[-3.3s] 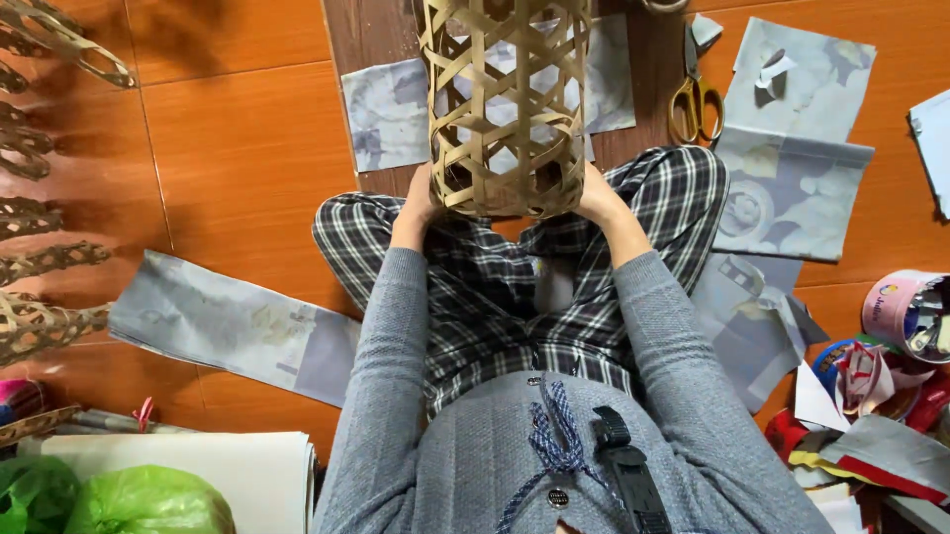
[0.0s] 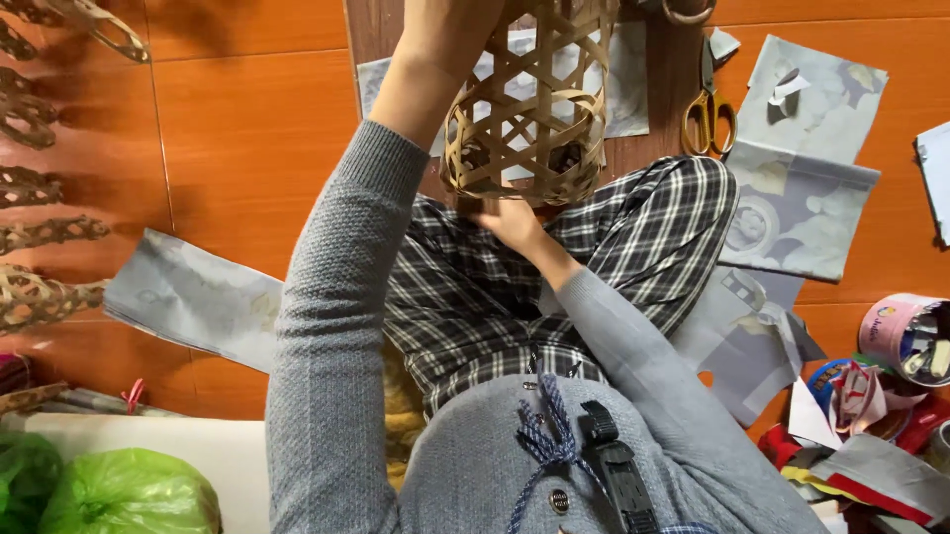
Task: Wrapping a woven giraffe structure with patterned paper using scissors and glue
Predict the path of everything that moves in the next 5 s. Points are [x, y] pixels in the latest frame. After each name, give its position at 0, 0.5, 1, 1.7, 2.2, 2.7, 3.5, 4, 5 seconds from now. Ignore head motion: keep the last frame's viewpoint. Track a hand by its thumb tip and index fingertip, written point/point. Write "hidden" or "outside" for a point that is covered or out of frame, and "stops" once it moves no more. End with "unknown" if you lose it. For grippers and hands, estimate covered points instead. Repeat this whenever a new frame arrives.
woven bamboo giraffe frame: [528, 92] [526, 84] [522, 115] [525, 150] [525, 133] [522, 152] [517, 65] outside outside
grey patterned paper strip: [505, 92] [505, 92] [505, 92] [505, 92] [505, 92] [505, 92] [505, 92] [505, 92] [481, 9]
right hand: [475, 215]/[477, 190] [540, 193]/[568, 159] [547, 193]/[565, 172] [544, 187]/[553, 181] [538, 193]/[551, 180] [543, 198]/[550, 179] [559, 186]/[555, 165] [646, 101]/[644, 92] [646, 70]/[655, 57]

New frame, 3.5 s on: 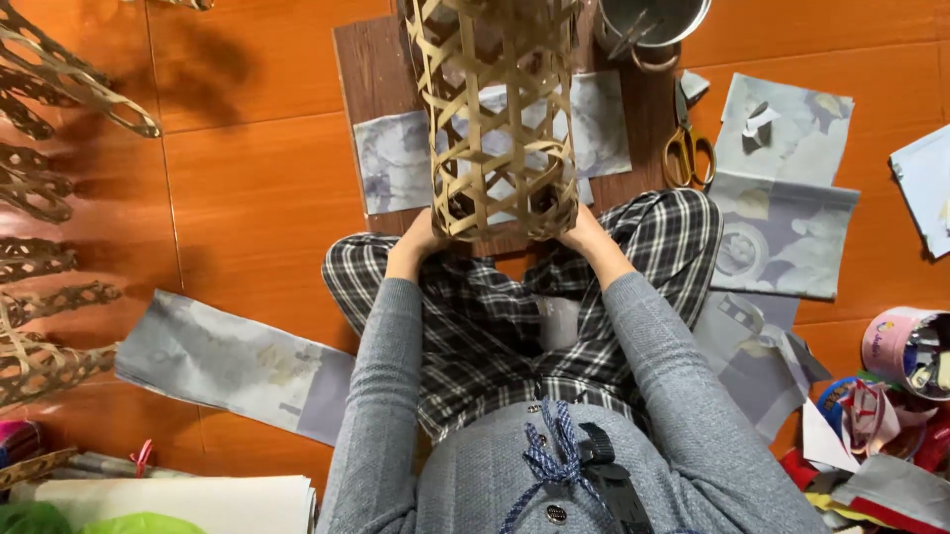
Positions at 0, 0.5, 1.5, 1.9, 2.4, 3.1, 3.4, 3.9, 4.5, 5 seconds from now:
woven bamboo giraffe frame: [497, 111] [497, 52] [497, 52] [497, 52] [497, 52] [497, 52] [463, 53] [466, 123] [467, 46] [463, 24]
grey patterned paper strip: [490, 145] [490, 145] [503, 134] [491, 141] [499, 140] [576, 35] [586, 35] [581, 167] [568, 167] [500, 174]
left hand: [457, 213]/[452, 184] [397, 184]/[384, 171] [393, 166]/[369, 157] [379, 158]/[371, 155] [315, 199]/[318, 202] [442, 60]/[433, 58] [409, 161]/[412, 125] [408, 189]/[396, 151] [443, 183]/[396, 118] [503, 177]/[420, 104]
right hand: [546, 216]/[541, 197] [622, 134]/[619, 125] [618, 106]/[626, 94] [586, 126]/[584, 109] [686, 134]/[686, 100] outside outside [574, 137]/[573, 105] [535, 181]/[549, 119] [542, 240]/[499, 143]

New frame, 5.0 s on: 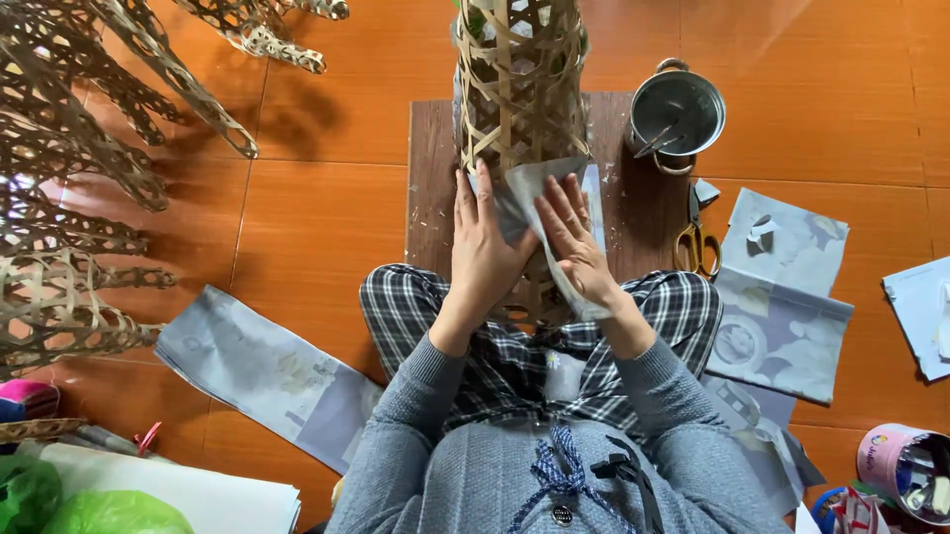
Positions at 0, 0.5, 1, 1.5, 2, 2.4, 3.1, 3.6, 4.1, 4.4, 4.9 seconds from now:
woven bamboo giraffe frame: [520, 111] [516, 112] [517, 116] [513, 111] [515, 119] [479, 88] [307, 93] [300, 120] [300, 125] [295, 133] [290, 135]
grey patterned paper strip: [534, 223] [521, 226] [516, 227] [507, 230] [523, 206] [515, 190] [466, 148] [453, 157] [444, 151] [445, 142] [448, 143]
left hand: [536, 226]/[482, 161] [492, 239]/[476, 161] [496, 246]/[459, 160] [505, 174]/[439, 123] [489, 150]/[464, 118] [461, 132]/[408, 95] [377, 148]/[347, 161] [366, 170]/[350, 178] [368, 175]/[352, 186] [359, 176]/[360, 187] [360, 192]/[340, 201]
right hand: [561, 279]/[537, 199] [525, 274]/[511, 204] [510, 276]/[497, 217] [497, 276]/[487, 219] [502, 270]/[495, 222] [551, 256]/[555, 261] [533, 244]/[547, 248] [550, 229]/[566, 228] [528, 237]/[553, 209] [511, 244]/[538, 223] [537, 204]/[523, 234]

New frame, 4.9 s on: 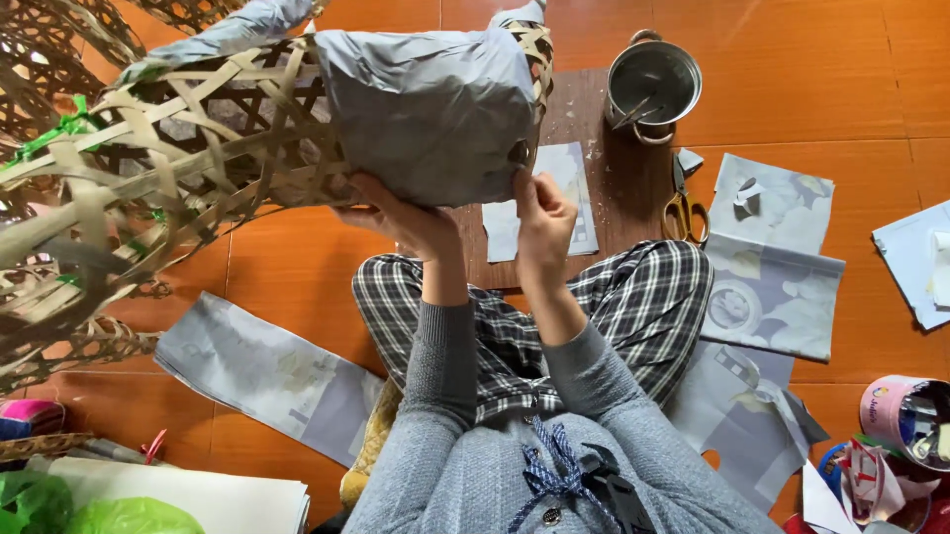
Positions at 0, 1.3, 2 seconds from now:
woven bamboo giraffe frame: [275, 131] [325, 143] [484, 114]
grey patterned paper strip: [427, 119] [496, 133] [606, 123]
left hand: [345, 173]/[327, 187] [370, 222]/[321, 208] [434, 187]/[399, 152]
right hand: [520, 172]/[510, 204] [548, 210]/[558, 190] [557, 217]/[565, 198]

